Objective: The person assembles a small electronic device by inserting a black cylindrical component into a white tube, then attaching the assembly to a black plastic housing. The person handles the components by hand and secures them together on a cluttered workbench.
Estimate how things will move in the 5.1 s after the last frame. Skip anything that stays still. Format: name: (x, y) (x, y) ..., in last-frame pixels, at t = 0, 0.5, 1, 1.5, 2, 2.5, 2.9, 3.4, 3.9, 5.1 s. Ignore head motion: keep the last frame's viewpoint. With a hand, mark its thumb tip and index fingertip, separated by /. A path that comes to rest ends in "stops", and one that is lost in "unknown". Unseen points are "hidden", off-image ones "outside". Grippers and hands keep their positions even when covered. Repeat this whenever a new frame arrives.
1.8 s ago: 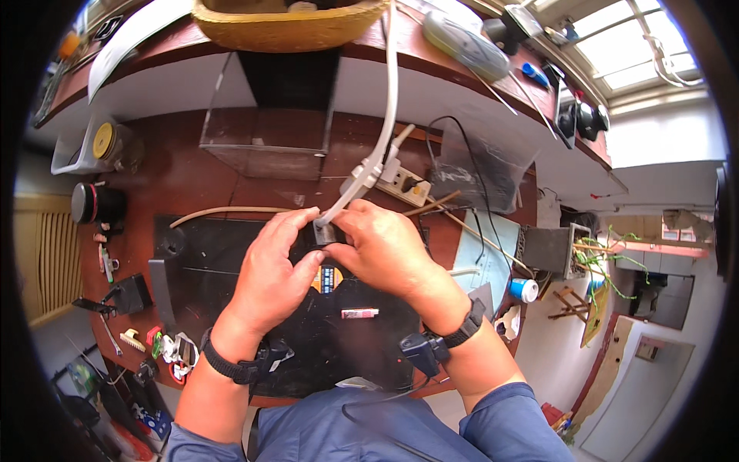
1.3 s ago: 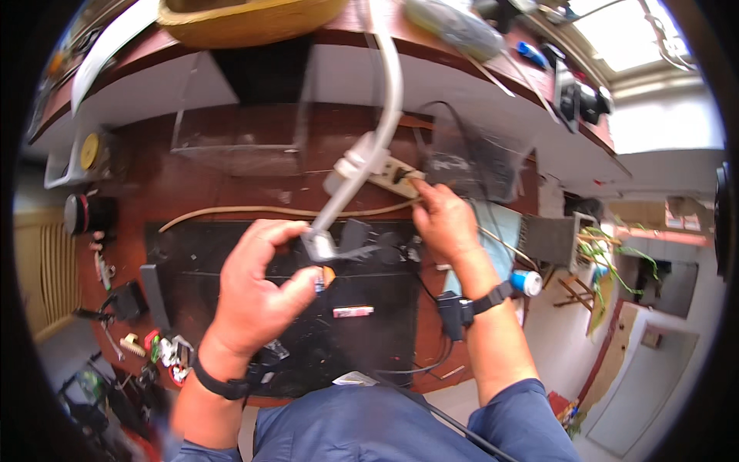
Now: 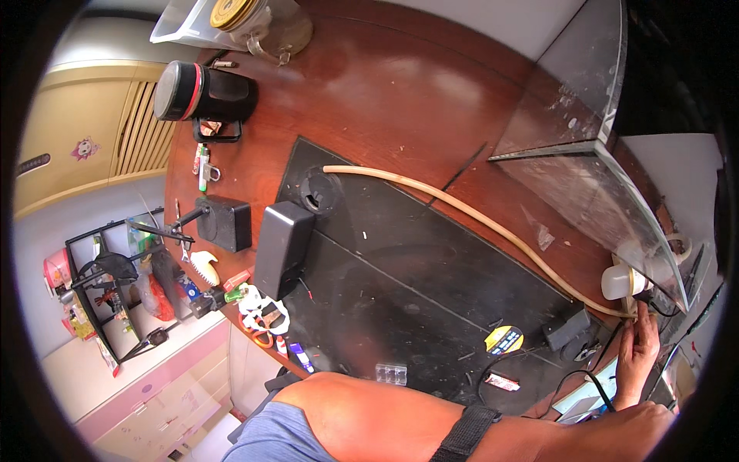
small black pump with white hose: hidden hidden hidden hidden (576, 355) (578, 295) (575, 265) (559, 242) stops
right hand: (633, 327)/(641, 302) (635, 327)/(639, 303) (639, 330)/(642, 304) (639, 329)/(645, 296) (625, 366)/(645, 335) (603, 399)/(629, 376) (594, 409)/(620, 389) (589, 411)/(616, 391) (587, 412)/(615, 393) (589, 413)/(617, 397)

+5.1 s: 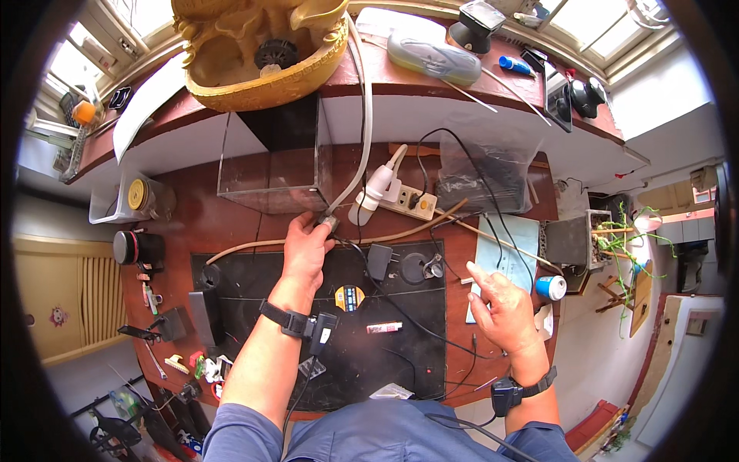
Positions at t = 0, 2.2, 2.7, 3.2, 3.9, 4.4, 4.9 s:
left hand: (328, 221)/(312, 212) (366, 355)/(366, 340) (411, 368)/(415, 354) (450, 384)/(453, 374) (531, 382)/(539, 373) (522, 379)/(532, 360) (521, 380)/(532, 362)
right hand: (473, 296)/(470, 266) (499, 385)/(509, 364) (501, 408)/(512, 390) (516, 413)/(524, 398) (541, 411)/(549, 400) (538, 412)/(545, 403) (536, 411)/(542, 402)

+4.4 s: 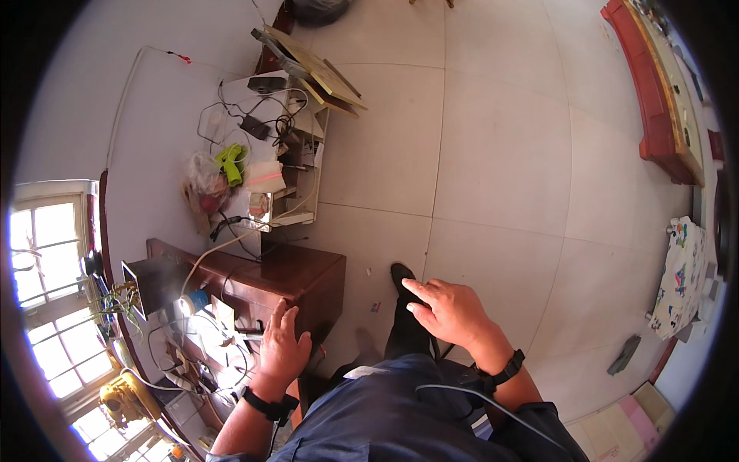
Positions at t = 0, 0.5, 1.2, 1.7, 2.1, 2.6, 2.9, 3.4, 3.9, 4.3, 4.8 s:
left hand: (305, 335)/(292, 308) (304, 337)/(293, 310) (321, 328)/(307, 300) (256, 379)/(248, 369) (236, 415)/(234, 412) (261, 430)/(258, 426) stops
right hand: (410, 307)/(405, 281) (410, 306)/(405, 282) (391, 298)/(374, 274) (268, 354)/(247, 339) (209, 386)/(189, 379) (198, 366)/(184, 354) (199, 365)/(185, 354) (197, 366)/(183, 353) (197, 367)/(181, 353) (189, 359)/(187, 354) (184, 352)/(182, 346)

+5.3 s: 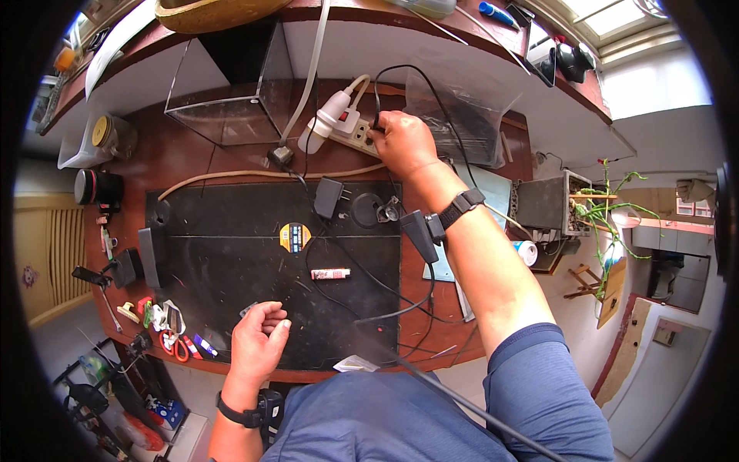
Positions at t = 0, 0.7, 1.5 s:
right hand: (370, 133)/(378, 129) (392, 154)/(386, 148) (398, 155)/(389, 143)

